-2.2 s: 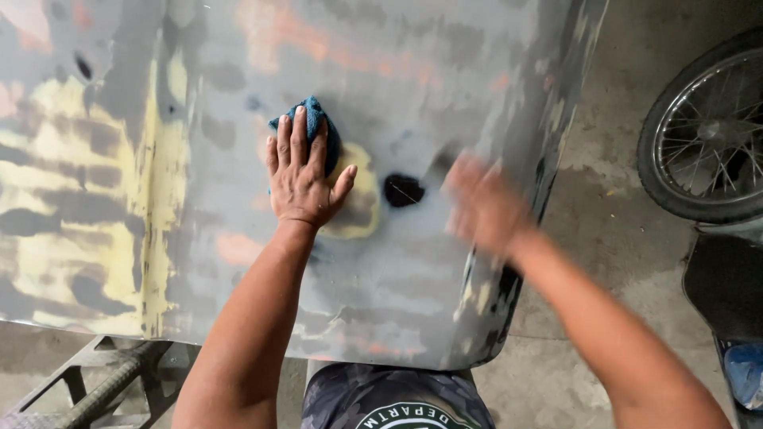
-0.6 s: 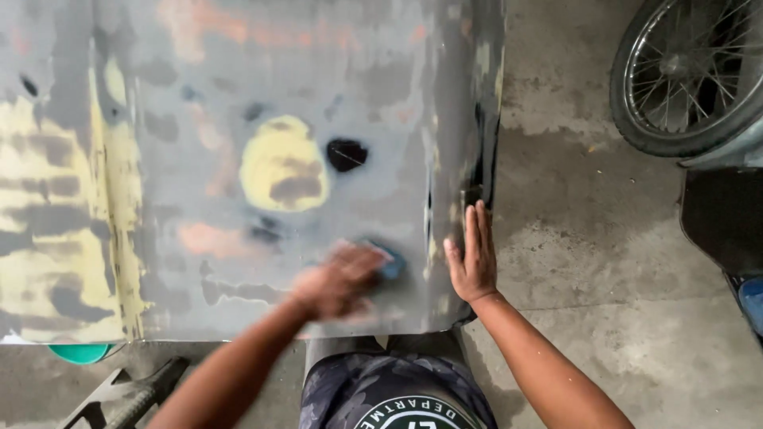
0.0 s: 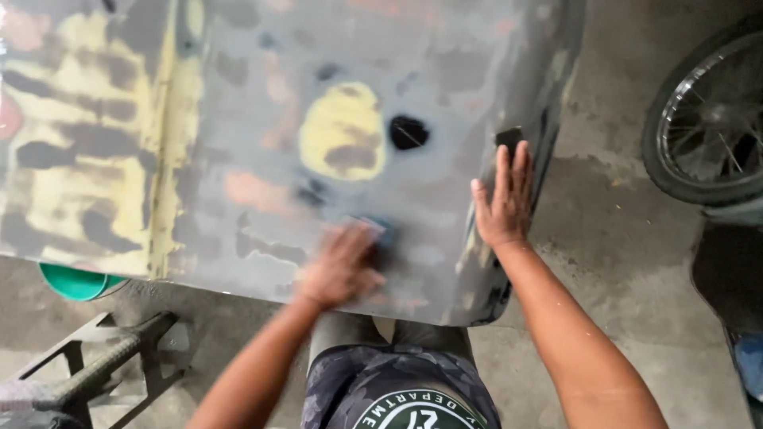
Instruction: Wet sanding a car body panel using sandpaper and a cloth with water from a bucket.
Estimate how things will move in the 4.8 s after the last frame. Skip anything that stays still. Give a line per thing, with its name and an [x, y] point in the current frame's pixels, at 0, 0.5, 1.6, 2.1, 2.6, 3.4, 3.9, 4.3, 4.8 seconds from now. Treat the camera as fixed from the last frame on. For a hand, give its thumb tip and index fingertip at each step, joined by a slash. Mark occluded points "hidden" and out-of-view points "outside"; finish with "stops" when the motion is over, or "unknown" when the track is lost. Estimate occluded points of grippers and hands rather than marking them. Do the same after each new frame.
blue cloth: [367, 241] [378, 255] [195, 198] [196, 199] [194, 193] [189, 195] [274, 192] stops
dark sandpaper block: [509, 150] [490, 141] [334, 251] [254, 258] [264, 243] [347, 224] [363, 216] [305, 217] [312, 176]
left hand: [381, 279]/[375, 228] [396, 301]/[398, 264] [235, 219]/[204, 184] [233, 218]/[206, 186] [233, 214]/[204, 181] [229, 213]/[200, 180] [298, 229]/[293, 187] stops
right hand: [474, 181]/[503, 146] [456, 169]/[487, 133] [319, 291]/[333, 253] [261, 292]/[257, 257] [254, 286]/[259, 248] [338, 258]/[342, 222] [343, 252]/[358, 217] [299, 253]/[314, 214] [311, 214]/[303, 187]

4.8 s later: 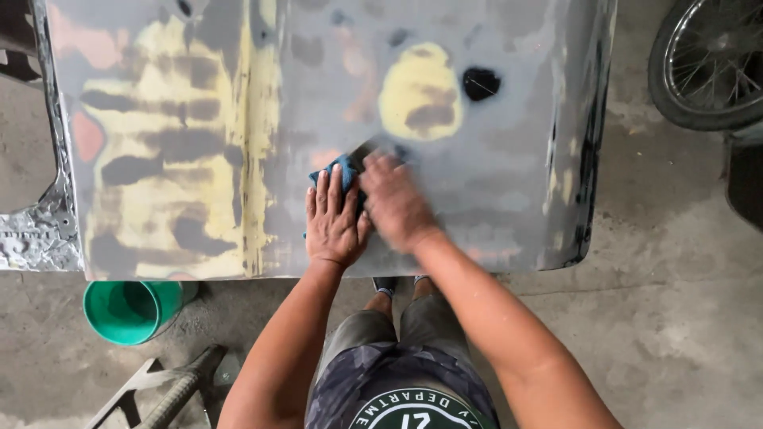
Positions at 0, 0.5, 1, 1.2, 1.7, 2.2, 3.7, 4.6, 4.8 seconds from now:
blue cloth: [337, 181] [335, 179] [337, 184] [337, 182] [337, 186] [336, 187] [332, 182] [522, 214] [434, 263]
dark sandpaper block: [371, 161] [374, 148] [387, 123] [426, 129] [402, 128] [394, 121] [432, 222] [564, 198] [565, 197]
left hand: [364, 214]/[354, 174] [365, 215]/[352, 178] [366, 217]/[349, 176] [367, 216]/[351, 178] [367, 217]/[349, 179] [367, 217]/[348, 178] [364, 215]/[349, 179] [536, 253]/[537, 216] [457, 292]/[449, 256]
right hand: [374, 198]/[364, 173] [385, 185]/[382, 148] [409, 153]/[397, 121] [446, 166]/[428, 143] [418, 162]/[402, 140] [415, 151]/[401, 127] [445, 252]/[434, 230] [556, 220]/[564, 195] [556, 220]/[565, 195]

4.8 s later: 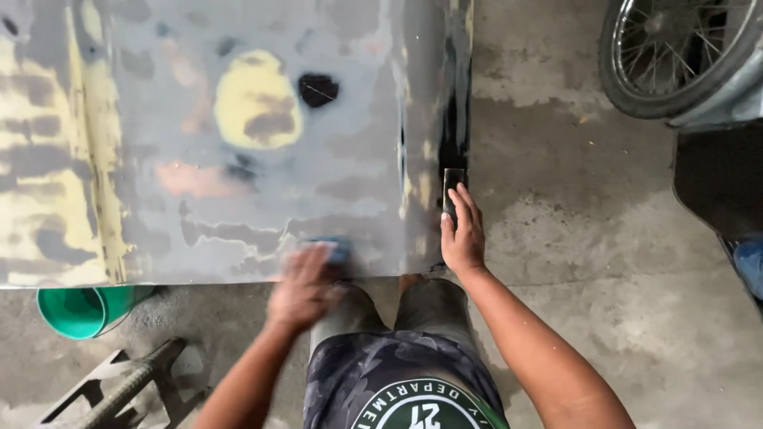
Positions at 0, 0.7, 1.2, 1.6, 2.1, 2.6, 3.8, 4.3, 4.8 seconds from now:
blue cloth: [322, 257] [359, 239] [221, 207] [224, 209] [273, 182] [301, 132] [284, 51] stops
dark sandpaper block: [454, 192] [449, 201] [282, 250] [396, 196] [356, 195] [351, 201] [366, 130] [362, 133] [360, 119]
left hand: [343, 288]/[341, 250] [375, 271]/[368, 232] [259, 228]/[233, 195] [263, 226]/[234, 196] [313, 210]/[293, 171] [338, 164]/[322, 127] [324, 82]/[302, 49] stops
right hand: [446, 216]/[453, 190] [441, 222]/[446, 192] [294, 290]/[281, 254] [368, 230]/[385, 197] [344, 247]/[350, 203] [360, 251]/[347, 215] [389, 164]/[365, 138] [387, 165]/[361, 137] [387, 162]/[363, 125]

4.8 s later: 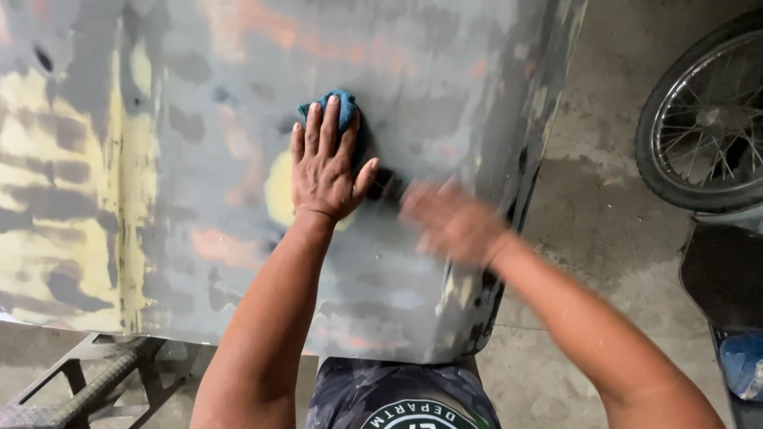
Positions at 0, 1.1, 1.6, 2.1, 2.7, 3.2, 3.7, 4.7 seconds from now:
blue cloth: [330, 118] [337, 121] [339, 121] [338, 120] [340, 120] [503, 184] [486, 226] [413, 61]
dark sandpaper block: [402, 197] [527, 113] [532, 99] [508, 57] [485, 106] [501, 241] [495, 284] [448, 207]
left hand: [374, 160]/[352, 116] [381, 164]/[358, 120] [381, 164]/[358, 121] [384, 165]/[359, 120] [382, 164]/[359, 119] [503, 229]/[523, 189] [501, 263]/[512, 226] [441, 106]/[426, 62]
right hand: [422, 246]/[404, 207] [484, 139]/[530, 102] [493, 135]/[533, 96] [466, 114]/[482, 70] [463, 151]/[476, 115] [484, 263]/[504, 241] [486, 290]/[503, 269] [423, 250]/[437, 209]

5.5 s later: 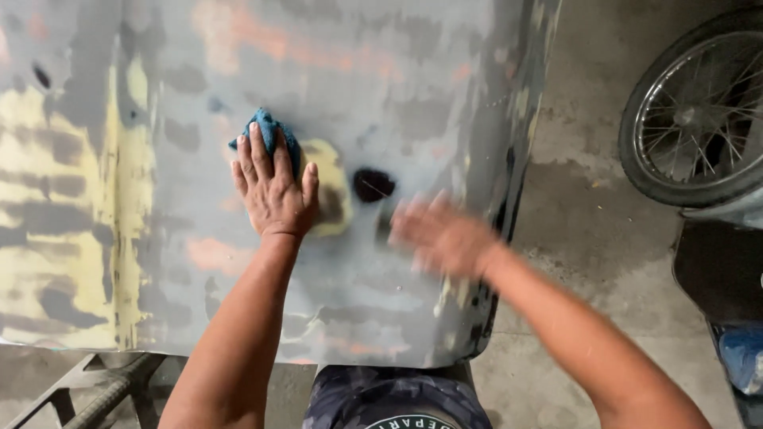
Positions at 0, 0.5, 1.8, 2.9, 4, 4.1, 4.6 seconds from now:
blue cloth: [267, 141] [267, 138] [270, 138] [335, 135] stops
dark sandpaper block: [397, 226] [381, 189] [387, 193] [433, 190] [517, 46] [445, 93] [465, 81]
left hand: [312, 165]/[279, 137] [314, 165]/[277, 131] [328, 162]/[285, 123] [380, 174]/[356, 132] [381, 173]/[355, 137] stops
right hand: [417, 266]/[391, 234] [400, 232]/[380, 199] [392, 250]/[389, 202] [440, 236]/[428, 200] [478, 97]/[507, 60] [425, 159]/[431, 118] [446, 125]/[475, 82]

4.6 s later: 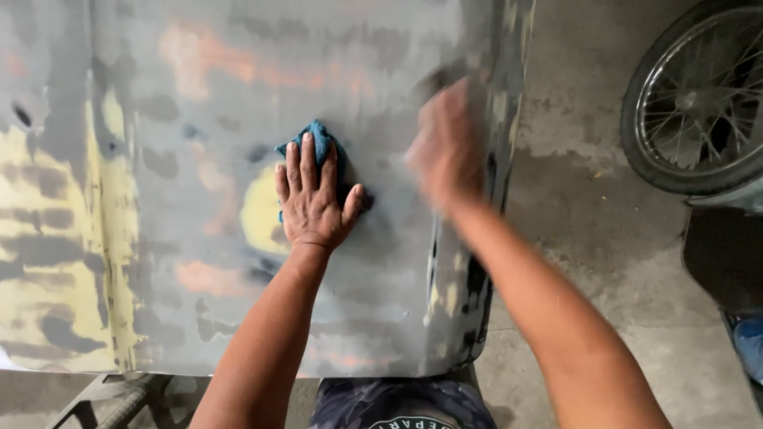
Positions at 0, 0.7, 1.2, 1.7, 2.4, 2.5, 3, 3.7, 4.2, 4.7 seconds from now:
blue cloth: [310, 149] [432, 120] [351, 286] [303, 297] [163, 392] [113, 411] outside outside outside [50, 296]
dark sandpaper block: [442, 88] [475, 237] [447, 243] [399, 258] [152, 330] [111, 364] outside outside outside [82, 295]
left hand: [360, 187]/[330, 146] [462, 172]/[458, 124] [356, 318]/[353, 275] [315, 331]/[319, 308] [137, 384]/[141, 365] [94, 412]/[95, 387] outside outside outside [79, 299]/[88, 293]
right hand: [426, 133]/[452, 90] [463, 263]/[465, 242] [447, 263]/[449, 241] [394, 286]/[396, 261] [167, 341]/[146, 324] [116, 365]/[98, 350] outside outside outside [66, 284]/[49, 295]

